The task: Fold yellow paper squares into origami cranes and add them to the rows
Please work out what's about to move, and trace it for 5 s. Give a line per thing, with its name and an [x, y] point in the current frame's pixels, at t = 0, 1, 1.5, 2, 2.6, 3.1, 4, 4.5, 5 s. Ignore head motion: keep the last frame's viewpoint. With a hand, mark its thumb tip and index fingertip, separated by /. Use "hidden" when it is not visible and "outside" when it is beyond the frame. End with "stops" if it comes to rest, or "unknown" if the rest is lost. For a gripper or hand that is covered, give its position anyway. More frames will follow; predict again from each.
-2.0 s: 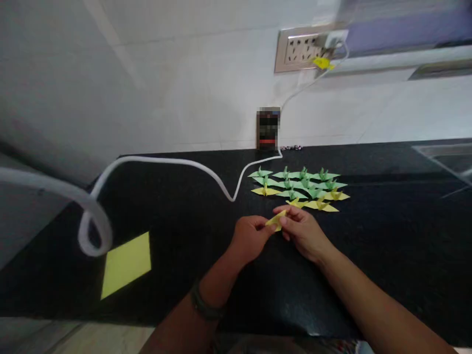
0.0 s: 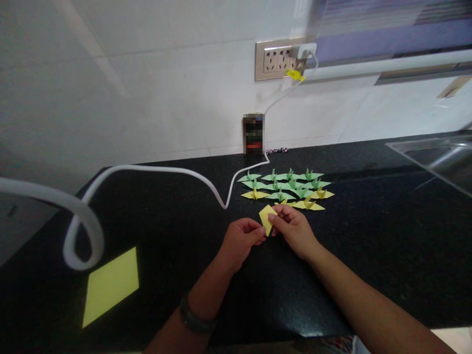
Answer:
partly folded yellow origami paper: [267, 218] [261, 226] [261, 226] [260, 227] [256, 229] [255, 232] [258, 227] [260, 228] [258, 217]
left hand: [267, 228]/[263, 230] [264, 225]/[264, 227] [265, 226]/[263, 224] [264, 223]/[265, 224] [259, 221]/[261, 224] [256, 217]/[259, 224] [255, 217]/[259, 222] [261, 226]/[263, 227] [260, 221]/[262, 226]
right hand: [270, 217]/[269, 216] [268, 220]/[263, 220] [266, 222]/[263, 219] [268, 224]/[261, 216] [268, 233]/[256, 221] [267, 230]/[256, 221] [266, 225]/[264, 230] [265, 223]/[265, 229] [266, 220]/[264, 226]

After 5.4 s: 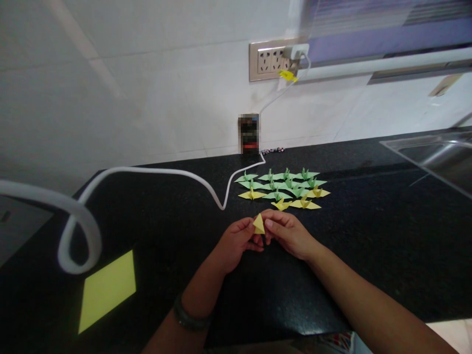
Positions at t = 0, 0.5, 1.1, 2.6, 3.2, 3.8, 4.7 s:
left hand: [256, 222]/[262, 232] [256, 219]/[265, 224] [256, 222]/[255, 218] [256, 224]/[261, 224] stops
right hand: [267, 223]/[256, 221] [267, 217]/[267, 217] [263, 223]/[261, 221] [263, 224]/[259, 223] [260, 224]/[257, 224] [261, 225]/[260, 227] [260, 222]/[263, 229]

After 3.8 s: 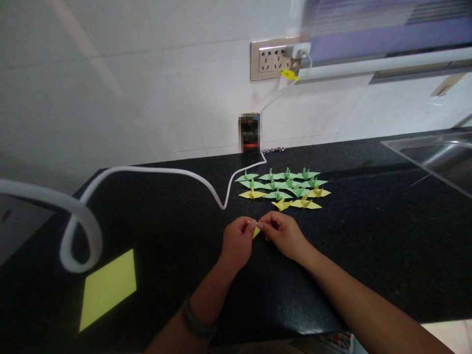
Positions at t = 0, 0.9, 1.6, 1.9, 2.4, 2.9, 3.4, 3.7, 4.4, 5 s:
partly folded yellow origami paper: [256, 230] [258, 227] [255, 225] [252, 225] [255, 224] [256, 216] [255, 218] [255, 220] stops
left hand: [256, 223]/[258, 227] [258, 223]/[259, 226] [254, 219]/[253, 220] [249, 216]/[251, 216] [256, 220]/[257, 214] [253, 217]/[256, 214] [252, 216]/[256, 219] [253, 217]/[257, 220] [248, 214]/[257, 219] [261, 227]/[260, 219]
right hand: [261, 224]/[260, 227] [261, 221]/[263, 229] [260, 224]/[259, 225] [257, 227]/[255, 222] [261, 221]/[261, 225] [264, 218]/[266, 226] [266, 217]/[262, 218] [266, 220]/[263, 223] [265, 221]/[262, 225] [268, 218]/[265, 215]

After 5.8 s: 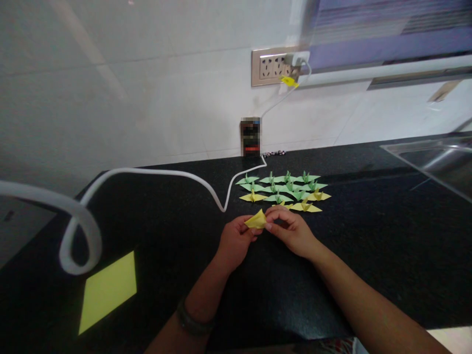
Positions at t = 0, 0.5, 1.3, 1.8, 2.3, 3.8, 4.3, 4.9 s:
partly folded yellow origami paper: [257, 220] [258, 219] [262, 221] [262, 225] [261, 226] [254, 222] [256, 225] [259, 237]
left hand: [260, 230]/[259, 218] [263, 230]/[263, 221] [255, 221]/[262, 222] [257, 222]/[262, 224] [256, 221]/[260, 223] [248, 218]/[252, 217] [252, 222]/[254, 222] [259, 226]/[259, 220]
right hand: [268, 226]/[265, 224] [264, 230]/[255, 228] [265, 227]/[258, 223] [264, 230]/[258, 237] [274, 215]/[270, 212] [264, 218]/[259, 218] [260, 224]/[259, 226] [260, 234]/[264, 236]

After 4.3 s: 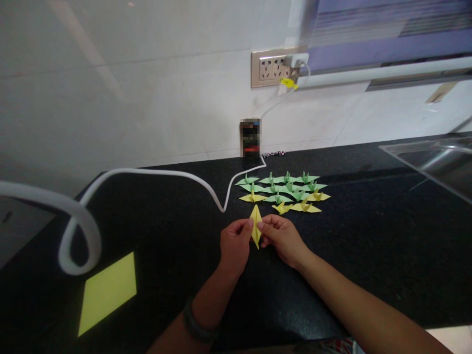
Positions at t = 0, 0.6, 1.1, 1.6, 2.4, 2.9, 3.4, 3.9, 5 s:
partly folded yellow origami paper: [256, 225] [259, 237] [256, 225] [260, 220] [265, 224] [265, 223] [261, 221] [263, 221] [266, 223]
left hand: [252, 222]/[254, 223] [259, 226]/[259, 220] [250, 218]/[247, 219] [255, 221]/[251, 221] [264, 226]/[264, 227] [265, 227]/[263, 226] [260, 225]/[257, 216] [263, 228]/[260, 213] [264, 232]/[266, 214]
right hand: [260, 224]/[259, 226] [260, 234]/[264, 236] [264, 221]/[262, 228] [266, 220]/[267, 217] [271, 219]/[266, 215] [274, 215]/[267, 213] stops

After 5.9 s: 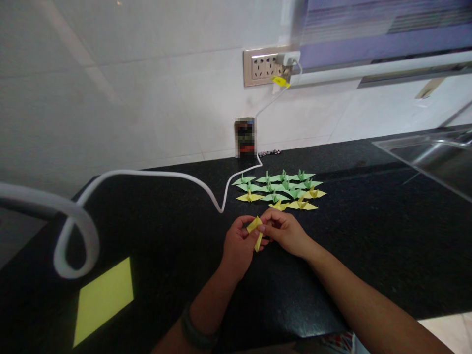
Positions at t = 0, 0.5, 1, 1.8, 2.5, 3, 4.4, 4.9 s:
partly folded yellow origami paper: [257, 229] [259, 230] [259, 232] [261, 232] [261, 228] [260, 228] [260, 237] [260, 239]
left hand: [264, 227]/[256, 220] [263, 230]/[260, 226] [264, 233]/[261, 229] [265, 234]/[262, 229] [265, 231]/[262, 228] [266, 233]/[262, 227] [259, 228]/[262, 231] [261, 229]/[264, 233]
right hand: [261, 227]/[261, 226] [261, 223]/[261, 225] [264, 219]/[263, 220] [271, 211]/[269, 223] [258, 227]/[258, 229] [262, 220]/[258, 225] stops

